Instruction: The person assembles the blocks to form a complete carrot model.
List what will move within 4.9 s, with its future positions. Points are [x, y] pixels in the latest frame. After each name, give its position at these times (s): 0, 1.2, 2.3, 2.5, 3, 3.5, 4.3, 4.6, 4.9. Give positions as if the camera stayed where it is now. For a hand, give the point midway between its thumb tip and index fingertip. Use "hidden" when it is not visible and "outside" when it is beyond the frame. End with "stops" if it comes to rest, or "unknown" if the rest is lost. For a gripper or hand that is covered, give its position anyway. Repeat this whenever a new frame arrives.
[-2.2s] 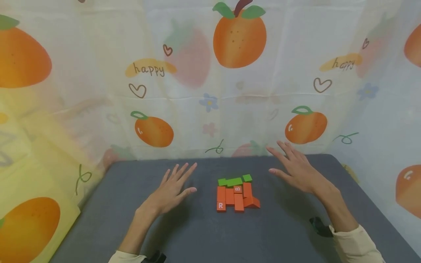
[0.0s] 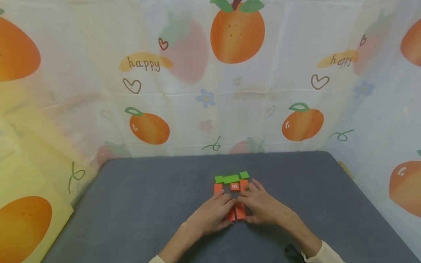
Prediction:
orange rectangular block: [231, 212] [225, 228] stops
orange rectangular block: [240, 210] [235, 227] stops
left hand: [232, 211] [227, 228] [227, 226] [227, 226] [228, 227] [228, 227] [229, 226] [227, 232] [223, 242]
right hand: [236, 210] [229, 226] [226, 225] [226, 225] [224, 223] [223, 223] [223, 222] [229, 209] [240, 188]

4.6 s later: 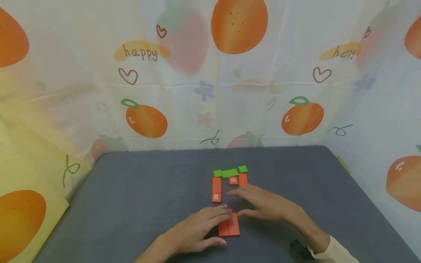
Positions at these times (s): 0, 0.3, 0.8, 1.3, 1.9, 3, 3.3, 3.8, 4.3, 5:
orange rectangular block: [243, 180] [243, 181] [259, 180] [260, 183] [266, 186] [244, 223] stops
left hand: [226, 227] [222, 237] [222, 239] [223, 238] [224, 238] [222, 235] stops
right hand: [229, 204] [239, 183] [259, 184] [253, 183] [259, 186] [236, 225] [234, 225] [227, 223] [227, 221] [227, 202]

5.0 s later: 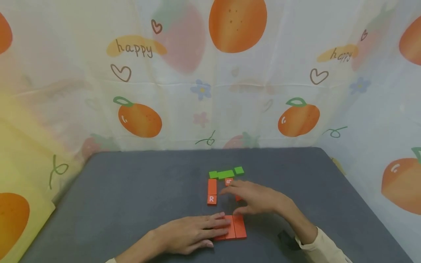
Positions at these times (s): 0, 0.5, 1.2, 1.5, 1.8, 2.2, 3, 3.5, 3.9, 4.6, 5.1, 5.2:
orange letter R block: [212, 199] [212, 199] [216, 201] [216, 202] [220, 202] [222, 201] [229, 249] [227, 249] stops
right hand: [223, 204] [214, 192] [211, 206] [211, 206] [214, 205] [217, 204] [223, 249] [217, 245] [214, 240] [215, 243] [217, 220] [221, 204]

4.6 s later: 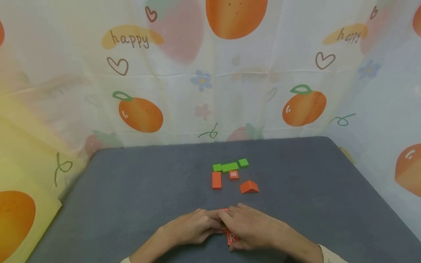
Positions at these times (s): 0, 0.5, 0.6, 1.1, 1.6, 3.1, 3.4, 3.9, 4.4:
orange letter B block: [234, 175] [234, 175] [234, 175] [232, 176] [242, 177] [251, 174] [249, 172] [255, 210] [248, 237]
right hand: [220, 236] [221, 213] [224, 197] [225, 179] [237, 182] [249, 178] [243, 177] [247, 213] [242, 239]

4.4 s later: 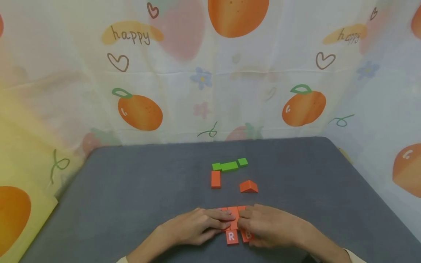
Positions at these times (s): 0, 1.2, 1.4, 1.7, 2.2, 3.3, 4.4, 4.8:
orange rectangular block: [216, 179] [216, 179] [216, 179] [216, 179] [216, 179] [225, 187] [237, 215] [241, 253]
right hand: [242, 238] [238, 238] [238, 238] [236, 234] [227, 188] [223, 186] [235, 217] [238, 251]

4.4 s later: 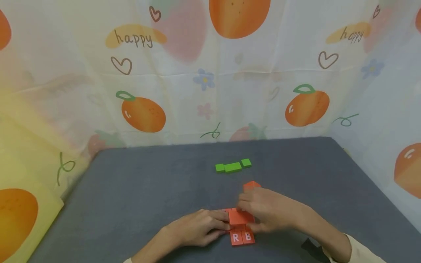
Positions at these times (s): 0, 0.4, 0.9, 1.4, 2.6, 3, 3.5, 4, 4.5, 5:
orange rectangular block: [241, 216] [245, 254] [245, 256] [244, 252] stops
orange triangular block: [252, 186] [252, 186] [252, 186] [252, 186] [252, 186] [252, 186] [252, 187] [263, 191] [264, 193] [251, 260]
right hand: [239, 218] [242, 252] [236, 253] [237, 253] [232, 249] [233, 225] [250, 188] [259, 194] [261, 195] [246, 260]

